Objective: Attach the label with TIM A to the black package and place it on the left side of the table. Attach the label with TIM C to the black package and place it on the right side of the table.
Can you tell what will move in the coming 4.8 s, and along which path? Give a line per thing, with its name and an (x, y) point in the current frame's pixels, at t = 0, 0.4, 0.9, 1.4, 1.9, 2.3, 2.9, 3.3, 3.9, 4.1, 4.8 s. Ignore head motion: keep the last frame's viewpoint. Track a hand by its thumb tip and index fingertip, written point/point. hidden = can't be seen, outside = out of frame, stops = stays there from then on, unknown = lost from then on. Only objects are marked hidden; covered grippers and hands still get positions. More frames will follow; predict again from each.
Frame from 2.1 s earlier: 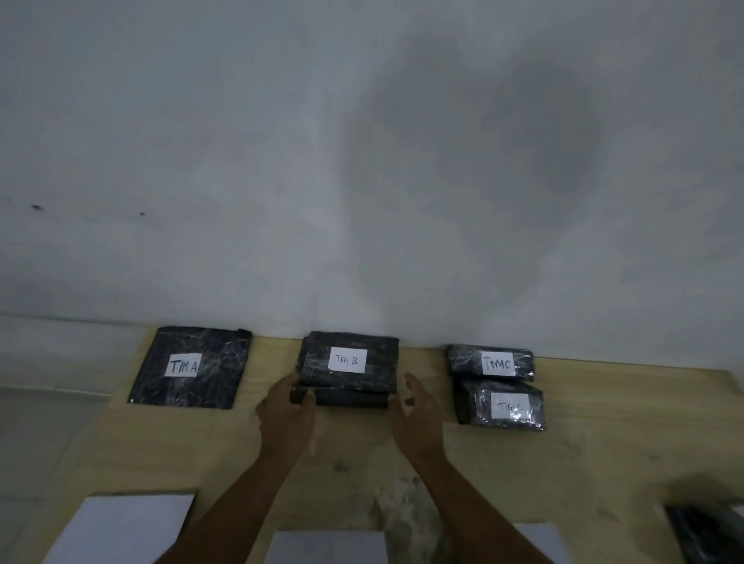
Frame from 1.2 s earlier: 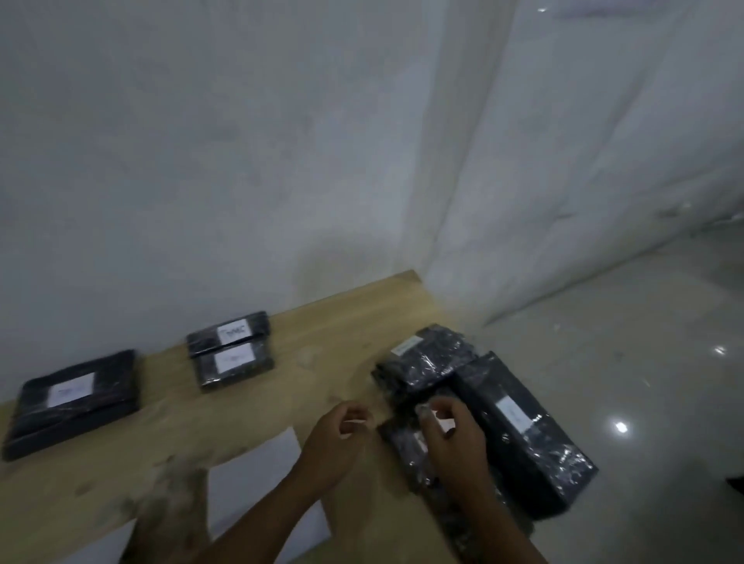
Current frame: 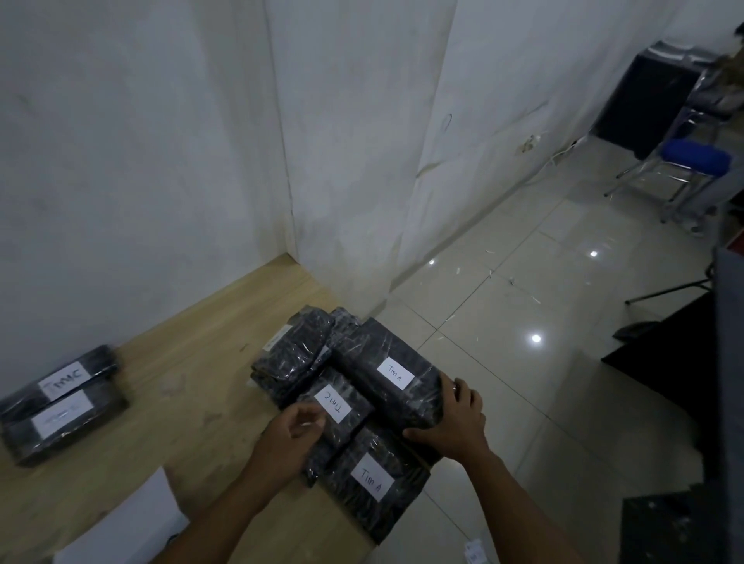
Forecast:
large black box labeled TIM A: (392, 372) (410, 357) (301, 360) (37, 462) outside outside outside outside stops
left hand: (322, 420)/(324, 413) (324, 411)/(326, 404) (227, 367)/(212, 352) outside outside outside outside outside (73, 514)/(72, 505) (184, 445)/(185, 438) (205, 407)/(206, 402)
right hand: (402, 432)/(444, 373) (418, 418)/(465, 366) (328, 432)/(362, 343) outside/(91, 409) outside outside outside outside (159, 467)/(153, 463) (260, 384)/(270, 383) (292, 320)/(350, 323)

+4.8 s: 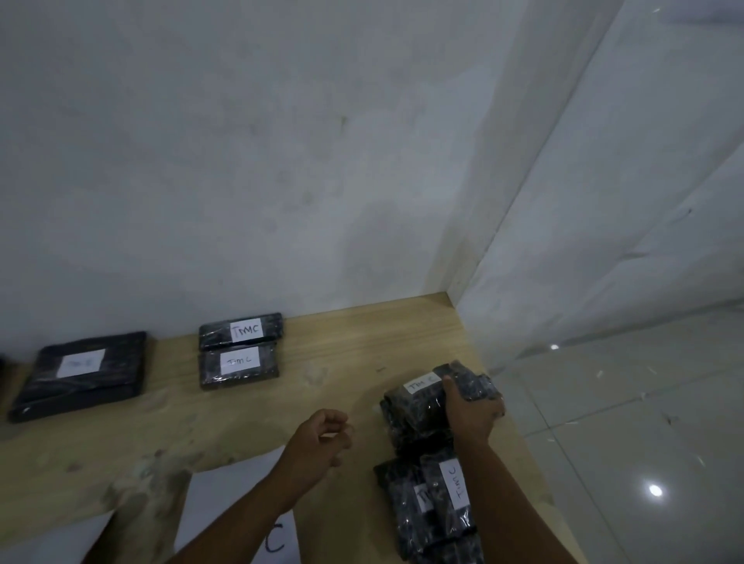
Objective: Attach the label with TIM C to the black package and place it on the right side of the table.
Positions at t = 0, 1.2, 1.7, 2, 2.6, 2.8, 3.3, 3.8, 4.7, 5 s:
bulky black package labeled TIM C: (439, 395) (232, 316) (232, 326) stops
long flat black package labeled TIM A: (405, 430) (405, 430) (405, 430) (405, 430) (441, 411) (441, 409) (438, 401) (369, 389) outside outside
left hand: (350, 427)/(350, 421) (189, 337)/(193, 323) (189, 341)/(178, 327) (256, 387)/(254, 378) (376, 440)/(374, 433) (371, 433)/(371, 430) (348, 427)/(348, 422) (293, 412)/(291, 411) outside outside
right hand: (447, 375)/(498, 404) (249, 333)/(262, 320) (266, 342)/(289, 328) (329, 368)/(340, 360) (457, 409)/(501, 407) (456, 405)/(503, 402) (458, 390)/(504, 387) (402, 390)/(442, 377) (7, 473)/(68, 435) outside

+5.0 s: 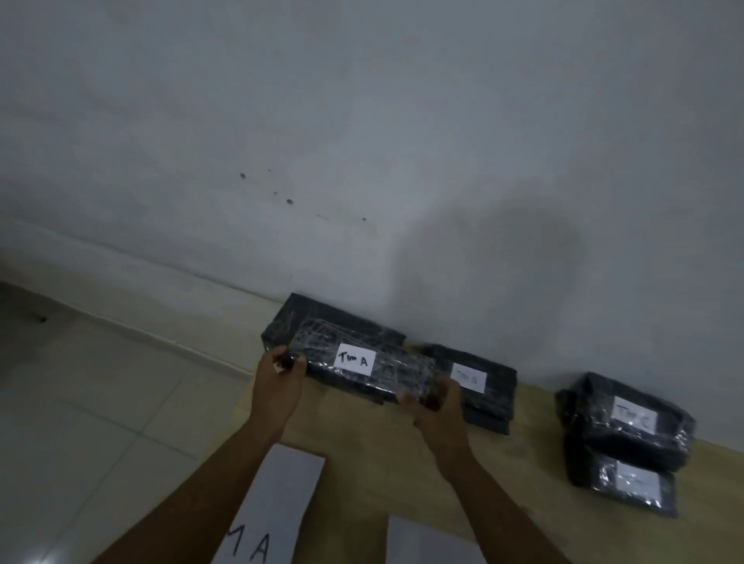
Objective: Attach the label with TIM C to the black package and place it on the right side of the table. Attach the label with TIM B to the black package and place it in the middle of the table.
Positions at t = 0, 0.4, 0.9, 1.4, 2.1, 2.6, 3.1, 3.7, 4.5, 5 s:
long flat black package labeled TIM A: (362, 362) (339, 324) (342, 316) stops
small black package labeled TIM C: outside outside outside outside outside outside outside outside (629, 524) (629, 524)
left hand: (303, 356)/(291, 348) (287, 320)/(290, 316) (322, 342)/(316, 336) (576, 530)/(576, 524) outside outside outside (659, 561)/(644, 545) (604, 529)/(577, 496) outside
right hand: (401, 392)/(429, 377) (373, 343)/(398, 336) (396, 372)/(413, 360) outside/(612, 558) outside outside outside outside outside/(685, 550) outside

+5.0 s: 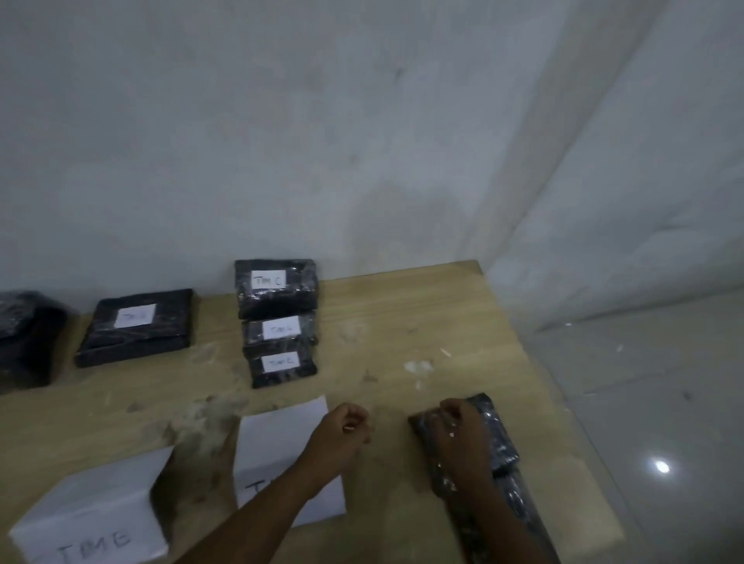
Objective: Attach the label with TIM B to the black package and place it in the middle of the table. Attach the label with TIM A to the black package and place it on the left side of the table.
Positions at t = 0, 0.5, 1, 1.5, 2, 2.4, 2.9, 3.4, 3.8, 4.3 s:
flat black package labeled TIM B: (471, 440) (465, 441) (410, 394) (231, 384) (131, 329) (138, 317) (145, 313) stops
small square black package labeled TIM A: (500, 523) (500, 523) (500, 523) (500, 523) (500, 523) (500, 523) (500, 523) (500, 523) (530, 546) (524, 539)
left hand: (371, 420)/(371, 419) (452, 469)/(453, 473) (377, 409)/(366, 405) (171, 409)/(169, 405) (67, 361)/(64, 357) (68, 344)/(68, 339) (107, 394)/(109, 386) (343, 489)/(346, 487) (441, 540)/(442, 537) (452, 540)/(451, 537)
right hand: (434, 418)/(441, 407) (487, 445)/(514, 431) (429, 412)/(452, 396) (258, 404)/(271, 382) (145, 338)/(151, 324) (144, 329)/(157, 316) (172, 377)/(179, 363) (379, 487)/(384, 479) (492, 550)/(537, 538) (497, 550)/(561, 522)

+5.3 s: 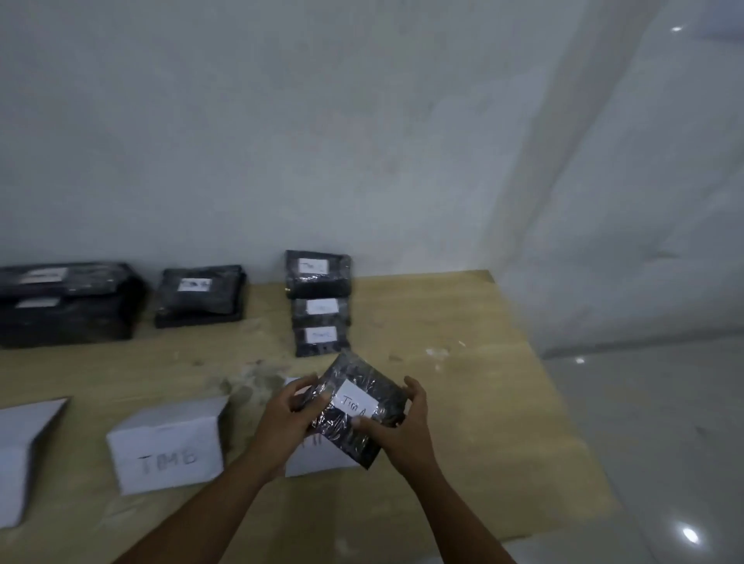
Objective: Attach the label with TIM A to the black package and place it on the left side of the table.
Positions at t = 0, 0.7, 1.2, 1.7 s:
small square black package labeled TIM A: (353, 405) (5, 364) outside outside
left hand: (329, 396)/(323, 381) (10, 385)/(12, 375) outside outside
right hand: (352, 426)/(399, 379) (83, 388)/(110, 356) (32, 369)/(62, 335) (70, 370)/(78, 352)

